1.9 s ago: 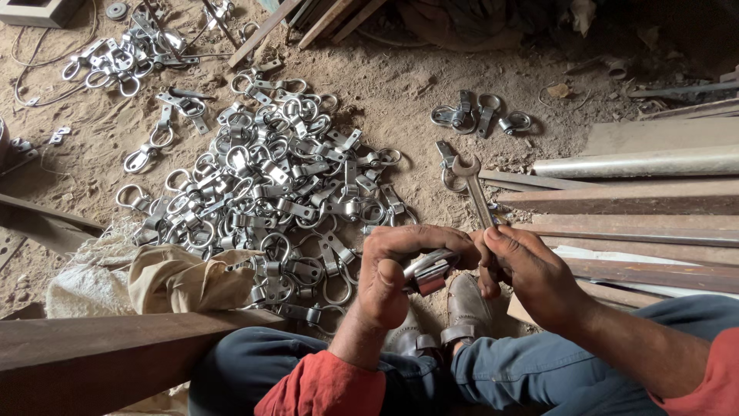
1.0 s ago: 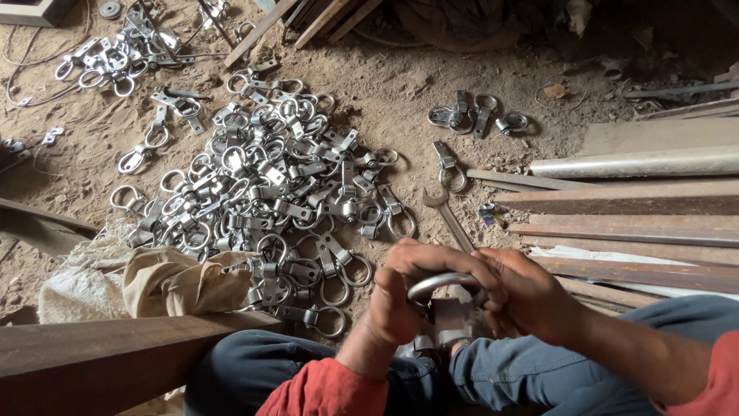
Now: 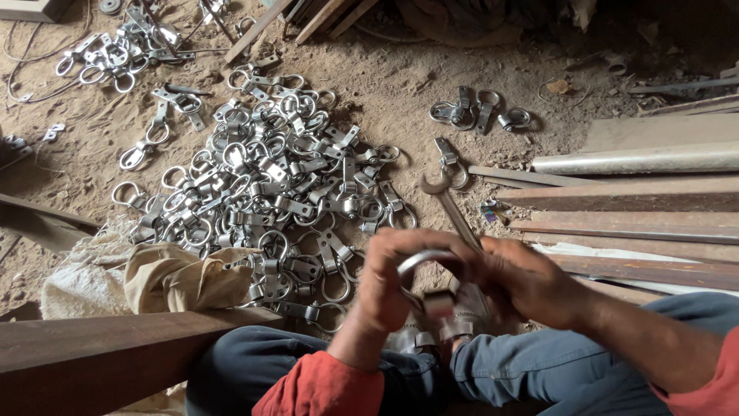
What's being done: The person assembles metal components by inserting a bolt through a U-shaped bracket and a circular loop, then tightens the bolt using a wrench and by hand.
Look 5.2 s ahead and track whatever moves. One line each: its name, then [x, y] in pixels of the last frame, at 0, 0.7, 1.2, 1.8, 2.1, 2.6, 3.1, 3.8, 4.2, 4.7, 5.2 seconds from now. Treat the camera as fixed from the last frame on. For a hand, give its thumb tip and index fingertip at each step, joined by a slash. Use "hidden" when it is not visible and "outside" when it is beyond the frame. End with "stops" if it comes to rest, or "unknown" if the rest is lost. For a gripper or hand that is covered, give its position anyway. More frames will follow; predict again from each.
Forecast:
steel open-end wrench: [457, 220] [478, 206] [472, 208] [478, 206] [466, 209] [477, 209] [474, 211] [450, 226] [470, 210] [483, 201] [473, 224]
steel loop and bracket assembly: [432, 284] [453, 278] [445, 279] [442, 279] [435, 272] [437, 267] [436, 270] [446, 278] [441, 265] [433, 264] [401, 244]
left hand: [426, 286]/[470, 263] [434, 292]/[482, 256] [409, 276]/[483, 259] [406, 272]/[480, 259] [400, 269]/[468, 244] [414, 274]/[467, 243] [415, 267]/[469, 245] [413, 278]/[478, 258] [415, 272]/[469, 246] [412, 251]/[456, 239] [334, 203]/[385, 187]
right hand: [480, 257]/[467, 271] [488, 235]/[456, 243] [489, 249]/[463, 258] [496, 241]/[467, 242] [489, 247]/[465, 268] [486, 244]/[467, 248] [486, 240]/[456, 254] [484, 255]/[464, 285] [483, 244]/[473, 269] [485, 234]/[463, 239] [461, 281]/[454, 241]

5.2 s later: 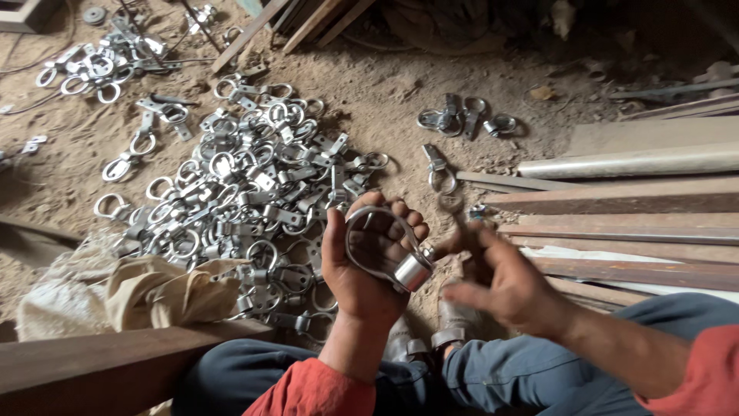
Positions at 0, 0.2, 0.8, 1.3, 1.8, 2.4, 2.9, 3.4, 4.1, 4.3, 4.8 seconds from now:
steel open-end wrench: [464, 231] [447, 246] [505, 193] [486, 199] [551, 181] [563, 178] [562, 176] [552, 181] [545, 176] [549, 185] [546, 192]
steel loop and bracket assembly: [393, 252] [402, 249] [458, 189] [455, 161] stops
left hand: [325, 212]/[376, 195] [325, 214]/[372, 192] [309, 202]/[317, 183] [283, 193]/[293, 172] [346, 197]/[341, 193] [357, 292]/[352, 286] [356, 294]/[353, 292] [357, 290]/[358, 291] stops
right hand: [453, 288]/[446, 248] [437, 299]/[432, 275] [483, 198]/[488, 197] [475, 219]/[472, 222] [542, 207]/[524, 212] [553, 203]/[535, 206] [553, 203]/[531, 206] [543, 206]/[521, 207] [540, 205]/[518, 208] [541, 213]/[522, 214] [534, 217]/[521, 214]

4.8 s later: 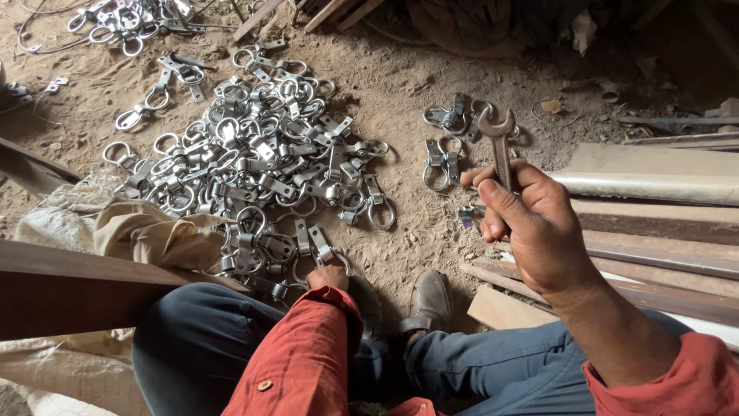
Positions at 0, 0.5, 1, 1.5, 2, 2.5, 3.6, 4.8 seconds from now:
steel open-end wrench: [502, 168] [499, 162] [471, 178] [447, 200] [413, 227] [435, 204] [402, 231] [413, 247]
steel loop and bracket assembly: [324, 251] [315, 233] [344, 140] [310, 176] [300, 185] [306, 188] [280, 177] [303, 176]
left hand: [339, 258]/[333, 264] [340, 236]/[331, 242] [343, 141]/[346, 156] [297, 133]/[341, 133] [293, 134]/[335, 118] [292, 136]/[346, 128] [270, 143]/[322, 128] [295, 166]/[326, 175]
right hand: [488, 188]/[478, 186] [486, 183]/[475, 183] [469, 193]/[451, 185] [448, 225]/[436, 207] [441, 229]/[437, 220] [441, 227]/[430, 217] [411, 249]/[402, 234] [418, 250]/[397, 253]

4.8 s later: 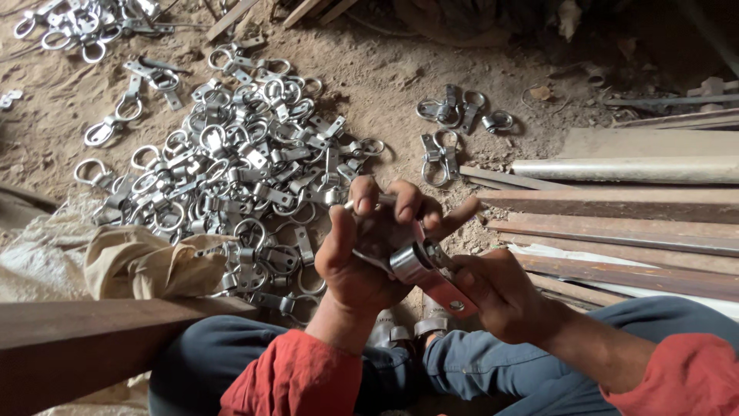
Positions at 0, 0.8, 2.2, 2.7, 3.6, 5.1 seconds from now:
steel open-end wrench: [453, 268] [423, 262] [422, 258] [428, 265] [448, 242] [437, 261]
steel loop and bracket assembly: [408, 259] [385, 241] [382, 235] [391, 250] [393, 231] [401, 249]
left hand: [330, 204]/[366, 211] [310, 188]/[362, 229] [304, 197]/[356, 213] [333, 177]/[370, 224] [322, 181]/[378, 154] [342, 184]/[391, 204]
right hand: [461, 273]/[434, 275] [423, 279]/[448, 283] [423, 271]/[447, 285] [426, 279]/[459, 288] [431, 284]/[432, 266] [436, 276]/[464, 281]

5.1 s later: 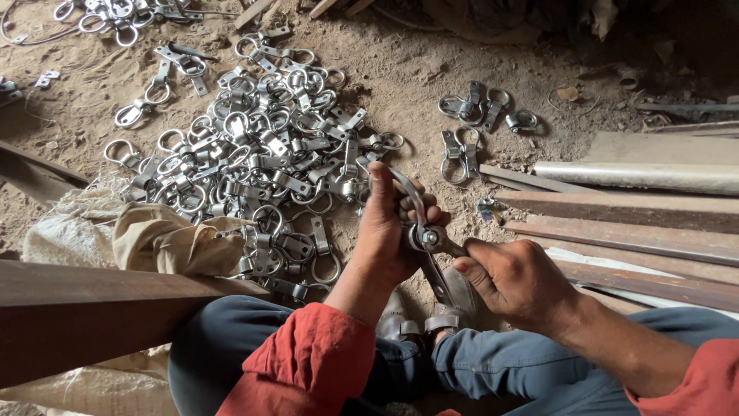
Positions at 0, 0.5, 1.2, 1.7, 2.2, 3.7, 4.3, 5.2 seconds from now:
steel open-end wrench: [457, 251] [471, 256] [496, 222] [517, 195] [482, 234] [462, 232] [468, 237] [440, 237]
steel loop and bracket assembly: [421, 236] [432, 249] [420, 221] [425, 226] [423, 227] [408, 218] [417, 237] [403, 207]
left hand: [369, 167]/[415, 191] [421, 166]/[445, 199] [367, 154]/[415, 144] [363, 152]/[416, 148] [360, 158]/[407, 153] [338, 160]/[386, 152] [347, 157]/[399, 159] [344, 158]/[394, 153]
right hand: [456, 265]/[483, 273] [473, 272]/[519, 270] [523, 259]/[509, 235] [506, 231]/[494, 224] [454, 275]/[467, 268] [469, 252]/[455, 218] [477, 253]/[463, 226] [510, 251]/[493, 246]

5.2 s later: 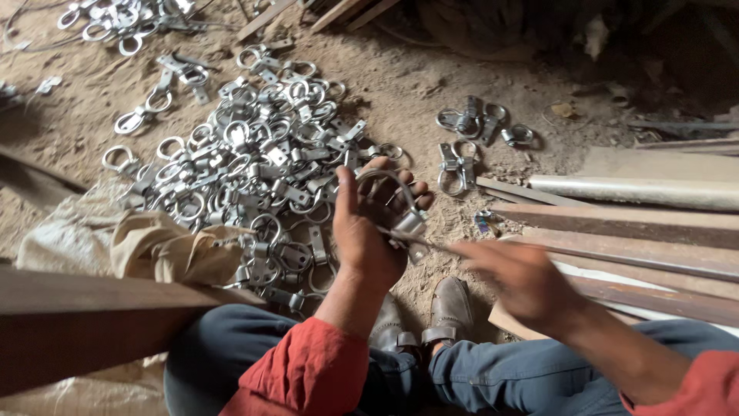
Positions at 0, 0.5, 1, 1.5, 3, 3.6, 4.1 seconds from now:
steel open-end wrench: [436, 246] [468, 231] [499, 216] [483, 202] [478, 224] [468, 251] [464, 247]
steel loop and bracket assembly: [400, 217] [404, 224] [404, 227] [412, 231] [407, 226] [405, 234] [408, 235]
left hand: [340, 170]/[390, 164] [335, 173]/[394, 161] [332, 175]/[390, 162] [348, 174]/[421, 175] [344, 169]/[406, 174] [339, 169]/[398, 175] [358, 169]/[405, 166]
right hand: [506, 258]/[490, 254] [489, 287]/[488, 271] [480, 236]/[470, 239] [492, 229]/[456, 239] [478, 241]/[464, 228] [466, 264]/[457, 248] [463, 262]/[455, 244]

